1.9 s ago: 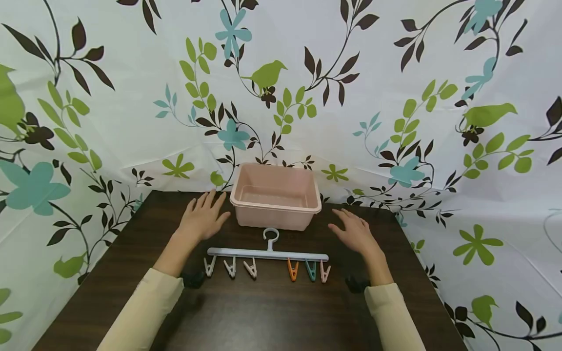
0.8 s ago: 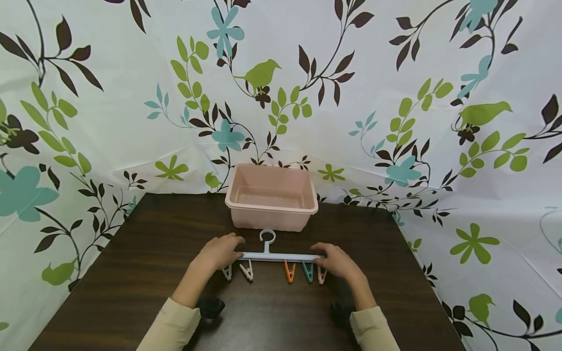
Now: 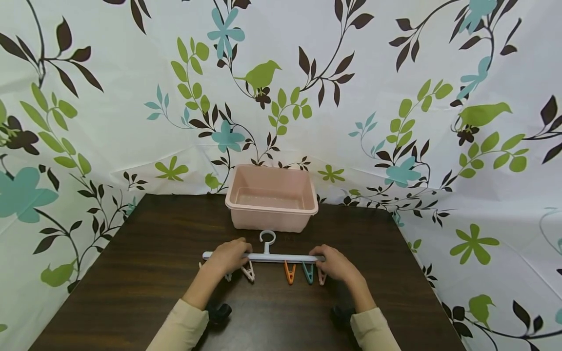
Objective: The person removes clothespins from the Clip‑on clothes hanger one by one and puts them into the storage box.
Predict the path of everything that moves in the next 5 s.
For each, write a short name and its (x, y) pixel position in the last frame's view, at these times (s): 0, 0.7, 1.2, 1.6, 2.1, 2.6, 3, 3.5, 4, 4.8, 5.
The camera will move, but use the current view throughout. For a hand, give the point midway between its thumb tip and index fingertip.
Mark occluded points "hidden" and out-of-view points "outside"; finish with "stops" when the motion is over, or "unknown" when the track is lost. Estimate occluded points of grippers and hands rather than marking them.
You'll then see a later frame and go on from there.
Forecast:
light blue clip hanger: (267, 257) (267, 258) (266, 258) (266, 257) (265, 258) (265, 257) (263, 253) (262, 246) (256, 238) (251, 223) (250, 221)
pink clothespin: (322, 277) (323, 278) (325, 279) (322, 277) (324, 275) (324, 274) (323, 272) (321, 266) (316, 258) (314, 236) (314, 229)
teal clothespin: (309, 274) (309, 274) (310, 276) (308, 275) (307, 271) (304, 267) (303, 262) (301, 256) (298, 248) (297, 229) (297, 226)
orange clothespin: (290, 273) (290, 274) (291, 275) (290, 275) (288, 273) (285, 267) (285, 262) (282, 256) (278, 248) (276, 231) (275, 228)
left hand: (245, 261) (245, 262) (245, 262) (243, 261) (243, 263) (246, 265) (246, 261) (244, 252) (237, 243) (231, 232) (229, 229)
right hand: (312, 264) (312, 265) (311, 265) (312, 263) (312, 262) (314, 260) (313, 258) (312, 252) (307, 241) (310, 220) (310, 222)

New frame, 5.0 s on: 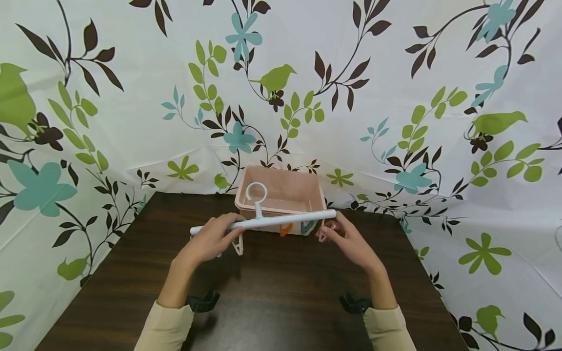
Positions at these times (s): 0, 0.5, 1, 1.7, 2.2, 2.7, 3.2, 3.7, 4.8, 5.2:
pink clothespin: (324, 232) (321, 226) (322, 227) (323, 226) (327, 221) (330, 220) stops
left hand: (240, 229) (236, 226) (236, 225) (235, 226) (235, 227) (235, 227) (235, 227) (234, 226) (234, 219) (235, 219)
right hand: (320, 225) (316, 230) (318, 233) (319, 229) (322, 225) (327, 223) (332, 220) (332, 217) (334, 221) (335, 224)

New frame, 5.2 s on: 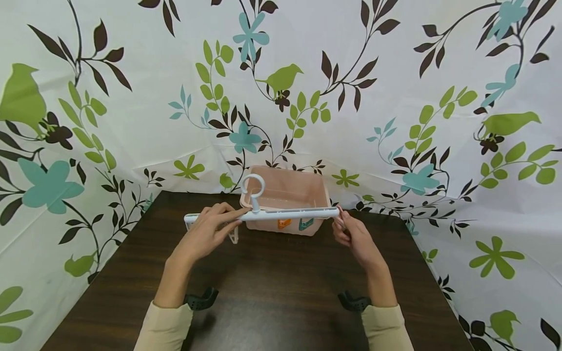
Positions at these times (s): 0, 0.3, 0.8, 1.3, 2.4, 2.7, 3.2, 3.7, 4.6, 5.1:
light blue clip hanger: (259, 214) (260, 215) (260, 215) (260, 214) (254, 209) (252, 207) (251, 206) stops
pink clothespin: (339, 218) (340, 220) (340, 221) (339, 223) (327, 218) (320, 208) (310, 200) (301, 192) hidden hidden
teal clothespin: (305, 224) (305, 226) (306, 226) (305, 226) (300, 220) (299, 217) stops
left hand: (240, 219) (240, 219) (241, 219) (240, 218) (235, 213) (232, 211) stops
right hand: (341, 224) (342, 226) (344, 227) (345, 228) (326, 209) (321, 201) (306, 201) (298, 195) stops

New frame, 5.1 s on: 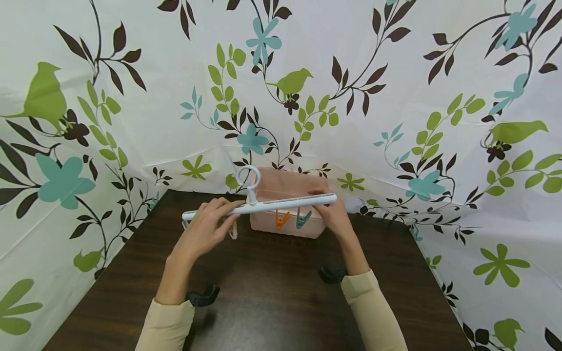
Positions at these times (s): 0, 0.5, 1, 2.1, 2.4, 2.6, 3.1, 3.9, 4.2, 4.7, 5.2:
right hand: (305, 196) (309, 199) (303, 209) (297, 217) (296, 220) (295, 222) (297, 218) stops

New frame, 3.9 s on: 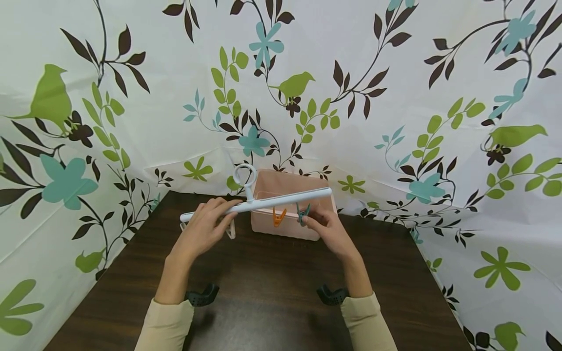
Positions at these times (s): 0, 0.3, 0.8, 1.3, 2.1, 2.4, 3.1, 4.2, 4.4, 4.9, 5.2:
teal clothespin: (302, 214) (303, 214) (304, 213) (304, 212) (307, 213) (309, 211) (313, 210) stops
right hand: (299, 218) (300, 218) (301, 218) (300, 216) (304, 214) (306, 211) (311, 208) (313, 214) stops

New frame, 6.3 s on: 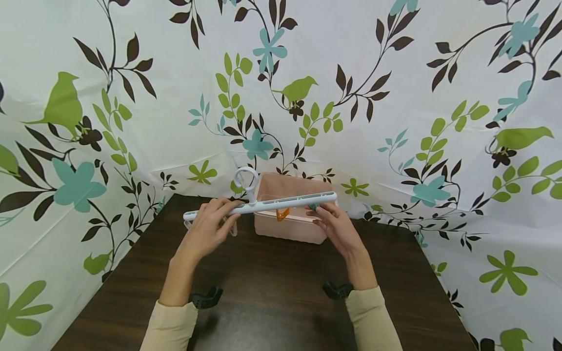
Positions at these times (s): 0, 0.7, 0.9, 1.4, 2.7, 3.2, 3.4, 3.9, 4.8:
teal clothespin: (313, 207) (307, 191) (309, 188) (307, 189) hidden hidden hidden hidden hidden
right hand: (312, 205) (308, 195) (308, 192) (305, 191) (302, 192) (301, 196) (296, 198) (282, 208) (276, 218)

